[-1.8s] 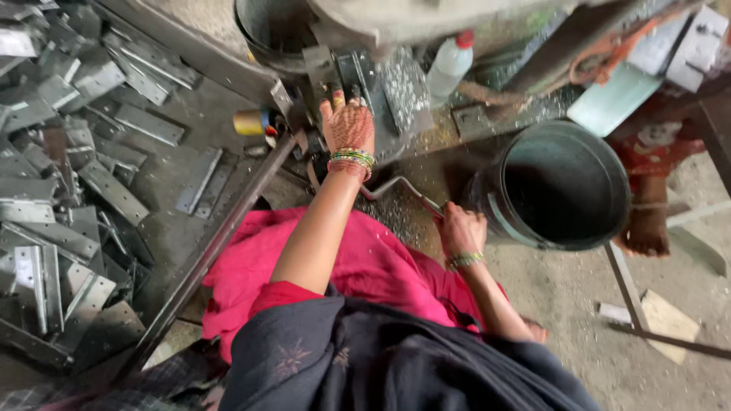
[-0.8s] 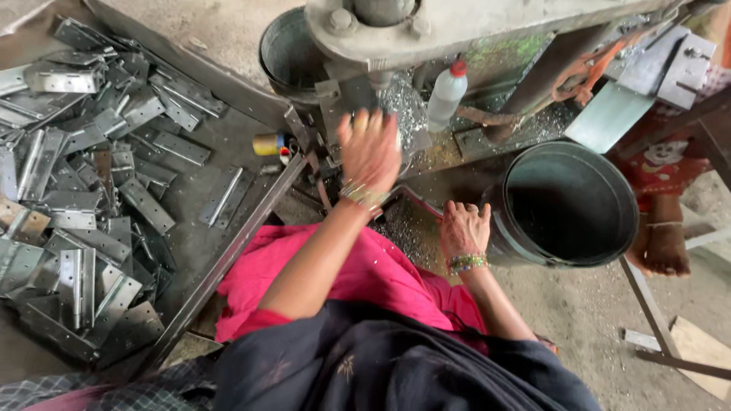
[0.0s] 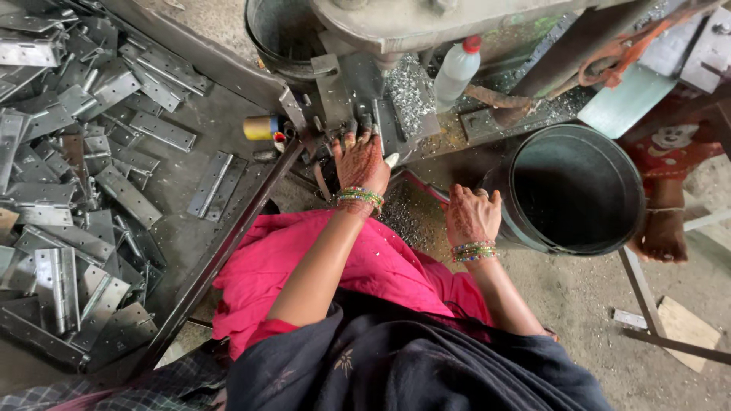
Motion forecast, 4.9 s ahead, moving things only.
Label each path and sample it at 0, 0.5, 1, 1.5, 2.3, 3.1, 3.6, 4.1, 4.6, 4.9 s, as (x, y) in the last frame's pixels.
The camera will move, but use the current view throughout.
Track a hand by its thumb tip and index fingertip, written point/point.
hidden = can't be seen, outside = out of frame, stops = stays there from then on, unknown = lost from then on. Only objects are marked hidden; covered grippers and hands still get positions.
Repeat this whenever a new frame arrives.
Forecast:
steel hinge: (375, 126) (370, 123) (364, 111) (362, 94) (363, 78) stops
steel hinge: (162, 130) (162, 130) (162, 130) (162, 130) hidden (320, 172) (372, 122) (371, 114) (373, 110) (368, 105)
left hand: (394, 151)/(374, 126) (375, 147)/(370, 134) (375, 139)/(370, 133) (369, 121)/(364, 116) (201, 122)/(171, 134) (337, 190)/(324, 171) (374, 138)/(368, 123) (390, 147)/(371, 132) (388, 147)/(372, 133) (375, 136)/(369, 135)
right hand: (444, 206)/(456, 197) (443, 216)/(455, 214) (437, 218)/(451, 216) (441, 217)/(455, 215) (440, 210)/(460, 211) (349, 215)/(355, 169) (418, 163)/(428, 144) (440, 203)/(456, 200) (431, 217)/(446, 214) (437, 207)/(455, 208)

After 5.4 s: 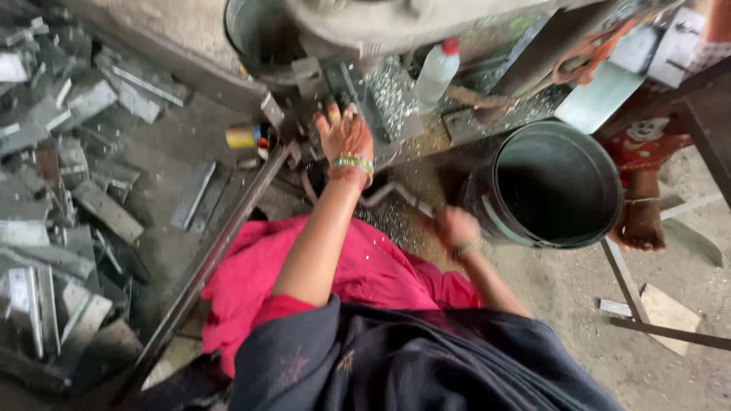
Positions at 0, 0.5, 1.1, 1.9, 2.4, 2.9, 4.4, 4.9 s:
bent metal lever handle: (407, 195) (411, 191) (411, 199) (429, 204) (414, 187) (413, 194) (412, 206) (411, 198)
steel hinge: (347, 91) (349, 83) (341, 87) (370, 121) (359, 123) (360, 125) (363, 138) (359, 136)
left hand: (358, 123)/(354, 114) (352, 105)/(348, 101) (339, 109)/(336, 97) (386, 137)/(379, 138) (372, 153)/(359, 141) (373, 163)/(363, 158) (381, 171)/(363, 151) (375, 164)/(370, 148)
right hand: (419, 224)/(438, 223) (422, 220)/(440, 220) (420, 227)/(433, 225) (424, 218)/(442, 217) (425, 210)/(442, 207) (421, 220)/(437, 219) (428, 234)/(442, 229) (427, 224)/(444, 223)

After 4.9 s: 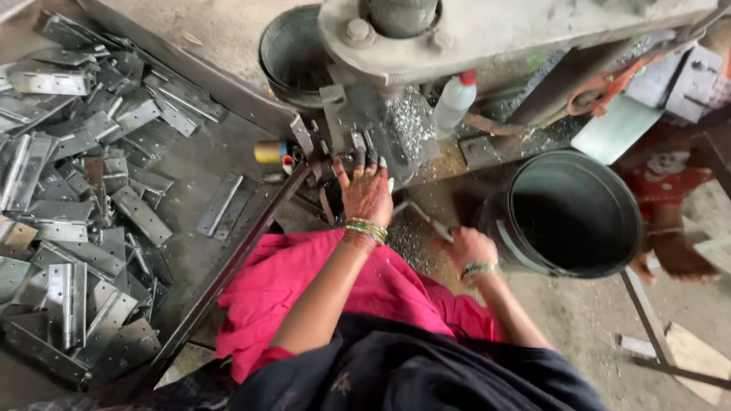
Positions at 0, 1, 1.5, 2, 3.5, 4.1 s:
bent metal lever handle: (419, 212) (419, 206) (416, 205) (419, 208) (406, 199) (447, 217)
steel hinge: (370, 152) (373, 135) (371, 131) (363, 116) hidden hidden
steel hinge: (142, 217) (142, 217) (142, 217) (142, 217) (124, 262) (293, 236)
left hand: (385, 178)/(380, 164) (388, 165)/(370, 145) (384, 164)/(368, 146) (373, 153)/(367, 151) (136, 222)/(129, 228) (323, 232)/(315, 217)
right hand: (434, 239)/(451, 239) (429, 232)/(452, 235) (426, 235)/(450, 240) (432, 226)/(455, 228) (434, 203)/(457, 204) (340, 261)/(341, 209)

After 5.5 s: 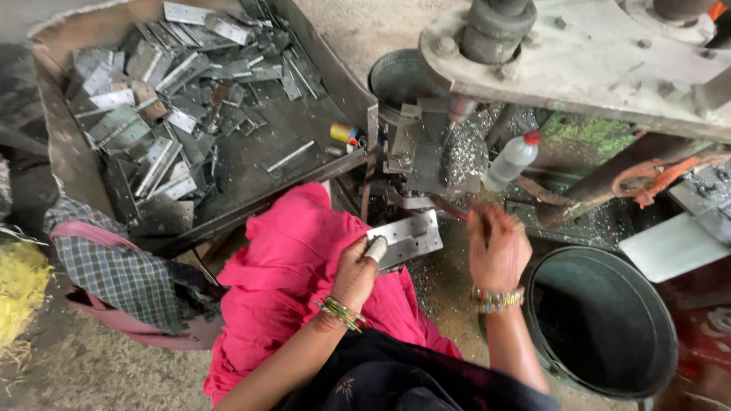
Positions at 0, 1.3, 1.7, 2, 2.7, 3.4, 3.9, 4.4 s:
bent metal lever handle: (450, 209) (443, 213) (442, 218) (440, 223) (443, 216) (442, 218) (434, 208) (440, 214)
steel hinge: (404, 239) (418, 177) (417, 186) (416, 170) (422, 158) (419, 152) (413, 151) (417, 145)
left hand: (384, 243)/(392, 241) (420, 216)/(423, 200) (423, 230)/(421, 218) (423, 208)/(423, 196) (427, 190)/(416, 183) (423, 183)/(416, 175) (420, 186)/(413, 176) (422, 177)/(414, 176)
right hand: (472, 215)/(477, 206) (451, 229)/(464, 222) (456, 238)/(467, 234) (450, 243)/(462, 241) (456, 234)/(472, 230) (455, 239)/(471, 233) (446, 233)/(462, 226) (452, 239)/(469, 235)

